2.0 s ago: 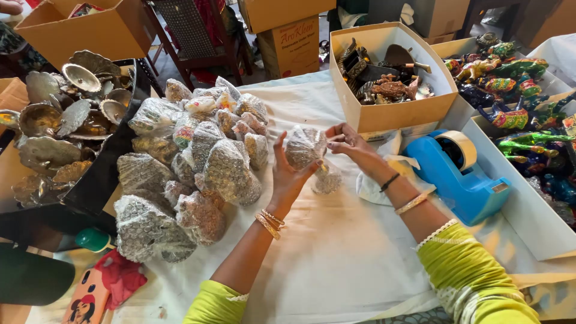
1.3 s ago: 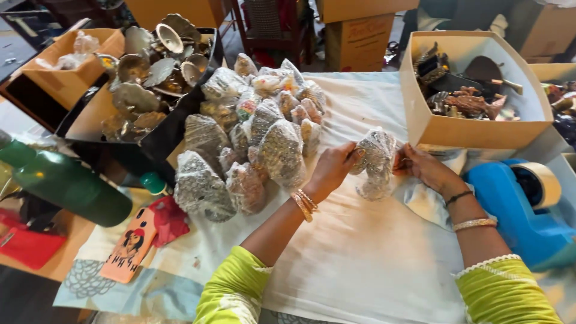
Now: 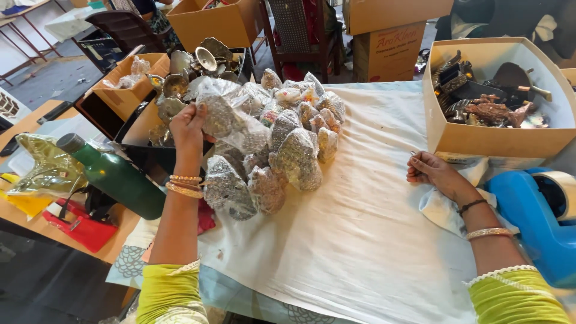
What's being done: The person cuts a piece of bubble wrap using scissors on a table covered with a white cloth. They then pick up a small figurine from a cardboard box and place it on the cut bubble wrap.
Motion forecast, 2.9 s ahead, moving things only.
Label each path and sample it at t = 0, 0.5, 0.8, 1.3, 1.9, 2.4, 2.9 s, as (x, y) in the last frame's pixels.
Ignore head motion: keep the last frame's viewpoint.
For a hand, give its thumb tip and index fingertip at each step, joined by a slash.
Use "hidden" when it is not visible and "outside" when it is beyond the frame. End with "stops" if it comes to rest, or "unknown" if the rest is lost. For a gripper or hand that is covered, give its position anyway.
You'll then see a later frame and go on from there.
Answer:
bubble-wrapped metal ornament: (229, 117) (233, 137) (231, 138) (231, 136) (233, 135) (235, 140) (235, 140)
left hand: (203, 105)/(210, 114) (205, 121)/(212, 128) (208, 129)/(204, 129) (207, 134)/(188, 124) (210, 108)/(205, 102) (257, 117)/(241, 99) (393, 211)/(401, 194)

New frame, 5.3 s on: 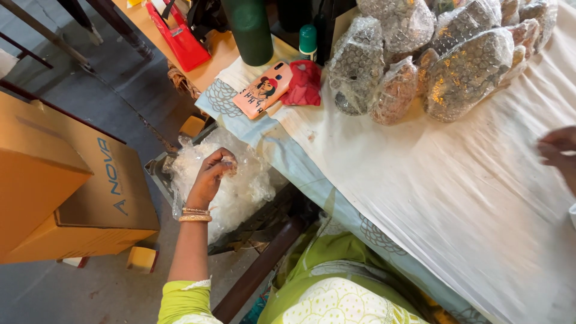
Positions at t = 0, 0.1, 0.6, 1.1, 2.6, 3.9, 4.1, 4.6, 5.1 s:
clear bubble wrap piece: (227, 167) (226, 168) (249, 169) (274, 154) outside (531, 163) (535, 156) (553, 164) (537, 164)
left hand: (228, 164)/(233, 163) (227, 166)/(231, 161) (254, 171)/(254, 169) (270, 202)/(271, 197) (309, 195)/(316, 185) (522, 186)/(531, 182) (515, 188)/(552, 178) (532, 189)/(546, 169) (519, 186)/(546, 141)
right hand: (541, 146)/(546, 146) (476, 156)/(474, 148) (273, 195)/(264, 160) (306, 139)/(300, 134) outside outside (551, 174)/(565, 162) outside outside

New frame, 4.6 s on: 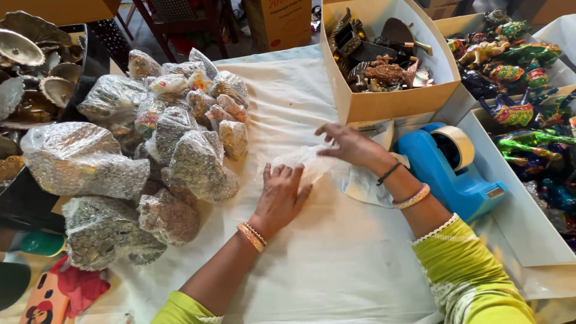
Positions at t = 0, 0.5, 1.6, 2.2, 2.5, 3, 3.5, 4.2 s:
clear bubble wrap piece: (304, 164) (300, 169) (317, 157) (313, 179) (308, 170) (306, 171) (305, 163) (317, 172)
left hand: (308, 189)/(303, 170) (306, 188)/(289, 154) (315, 201)/(322, 197) (313, 198)/(303, 165) (309, 196)/(287, 158) (303, 185)/(295, 165) (290, 179)/(291, 158) (309, 219)/(300, 203)
right hand: (318, 154)/(319, 136) (318, 152)/(321, 147) (341, 114)/(344, 104) (329, 157)/(340, 149) (358, 160)/(346, 150) (331, 158)/(330, 142) (338, 238)/(332, 231) (308, 172)/(298, 149)

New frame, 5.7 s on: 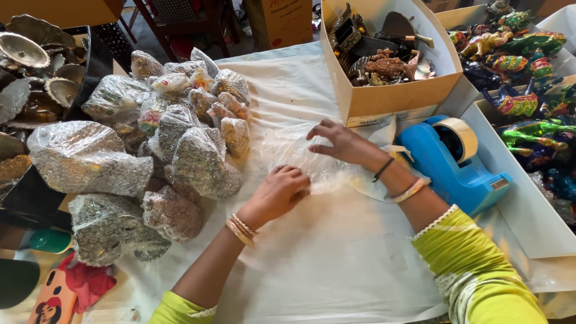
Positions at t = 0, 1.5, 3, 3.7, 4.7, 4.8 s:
clear bubble wrap piece: (308, 160) (299, 176) (286, 172) stops
blue-handled scissors: (326, 136) (326, 136) (336, 172) (316, 198) (321, 189) (321, 189)
small white rag: (383, 167) (384, 106) (382, 121) stops
left hand: (309, 195)/(306, 184) (291, 164)/(291, 151) (290, 162)/(284, 139) (293, 163)/(285, 137) (296, 167)/(295, 147) (296, 167)/(295, 149)
right hand: (310, 151)/(308, 135) (390, 108)/(389, 110) (380, 176)/(365, 153) (379, 205)/(358, 165) (369, 198)/(356, 163) (370, 197)/(358, 163)

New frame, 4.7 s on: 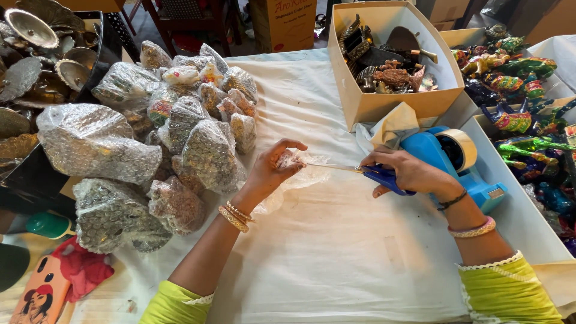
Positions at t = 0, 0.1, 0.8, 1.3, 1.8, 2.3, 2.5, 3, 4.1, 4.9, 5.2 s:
left hand: (303, 167)/(304, 148) (303, 167)/(304, 150) (307, 175)/(312, 159) (302, 175)/(311, 156) (303, 175)/(314, 155) (301, 174)/(311, 152) (304, 176)/(313, 153) (307, 177)/(316, 155) (305, 177)/(314, 159) (307, 180)/(320, 158) (303, 177)/(315, 153)

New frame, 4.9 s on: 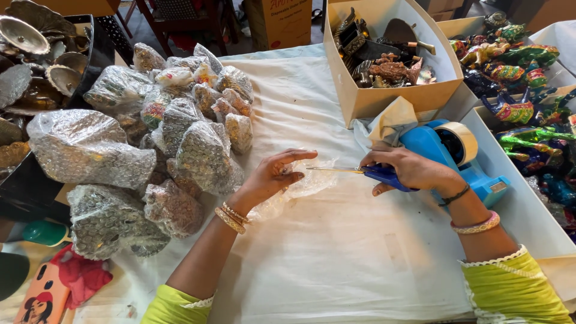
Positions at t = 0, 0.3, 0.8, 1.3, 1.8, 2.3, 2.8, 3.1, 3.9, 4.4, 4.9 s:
blue-handled scissors: (367, 171) (371, 168) (370, 170) (367, 170) (363, 173) (374, 173) (367, 176) (365, 179) (365, 178) (361, 179) (359, 181)
right hand: (373, 198)/(363, 167) (378, 200)/(365, 165) (378, 200)/(365, 167) (373, 200)/(362, 167) (368, 200)/(359, 170) (383, 201)/(367, 169) (377, 200)/(361, 173) (377, 206)/(361, 180) (378, 208)/(360, 181) (373, 209)/(358, 183) (373, 212)/(355, 184)

